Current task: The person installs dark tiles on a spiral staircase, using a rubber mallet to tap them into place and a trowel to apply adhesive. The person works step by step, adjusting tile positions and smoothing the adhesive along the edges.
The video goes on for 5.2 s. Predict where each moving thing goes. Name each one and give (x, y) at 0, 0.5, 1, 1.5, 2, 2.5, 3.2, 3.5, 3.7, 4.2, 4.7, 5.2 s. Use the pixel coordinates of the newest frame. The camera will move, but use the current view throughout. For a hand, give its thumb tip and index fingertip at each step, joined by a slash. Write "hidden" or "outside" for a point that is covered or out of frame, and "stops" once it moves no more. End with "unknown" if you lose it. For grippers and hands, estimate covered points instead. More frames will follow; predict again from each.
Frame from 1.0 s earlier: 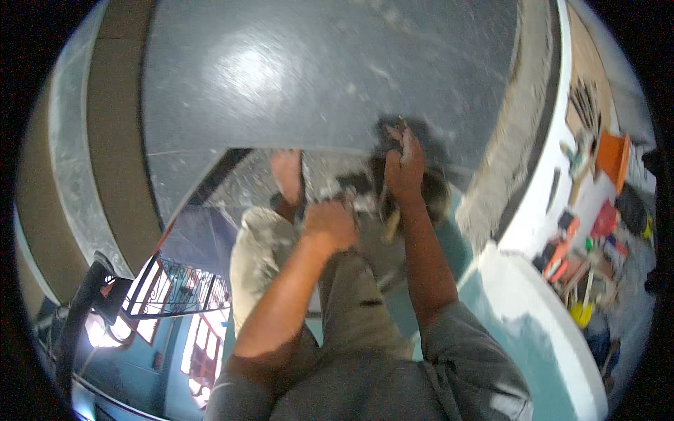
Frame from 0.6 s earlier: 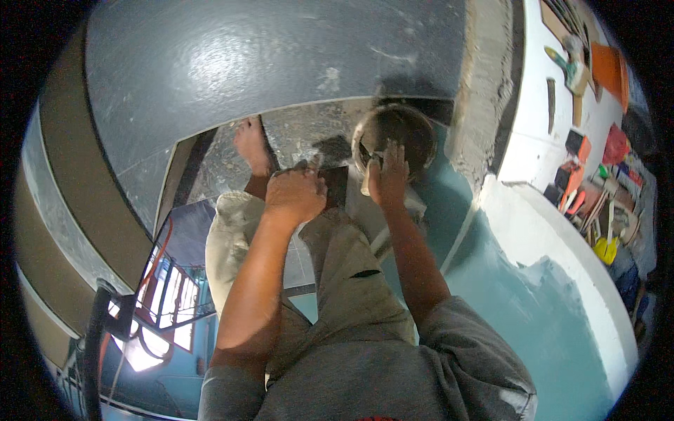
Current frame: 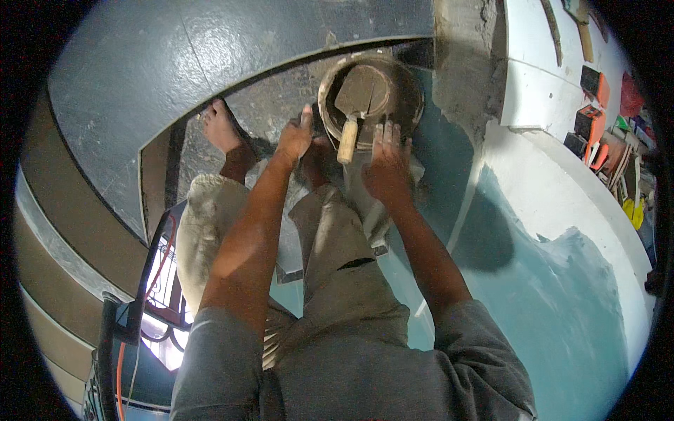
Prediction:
left hand: (309, 107)/(301, 119) (324, 102)/(313, 122) (330, 109)/(318, 118) (326, 88)/(319, 108) (137, 208)/(161, 177) (199, 267)/(208, 261) (216, 301)/(227, 293) (215, 294)/(225, 285) (207, 292)/(217, 282) (211, 299)/(222, 289) (228, 293)/(238, 284) (238, 291)/(245, 284)
right hand: (370, 163)/(384, 130) (350, 174)/(367, 141) (353, 191)/(370, 162) (368, 204)/(383, 180) (411, 204)/(420, 182) (443, 225)/(453, 200) unknown

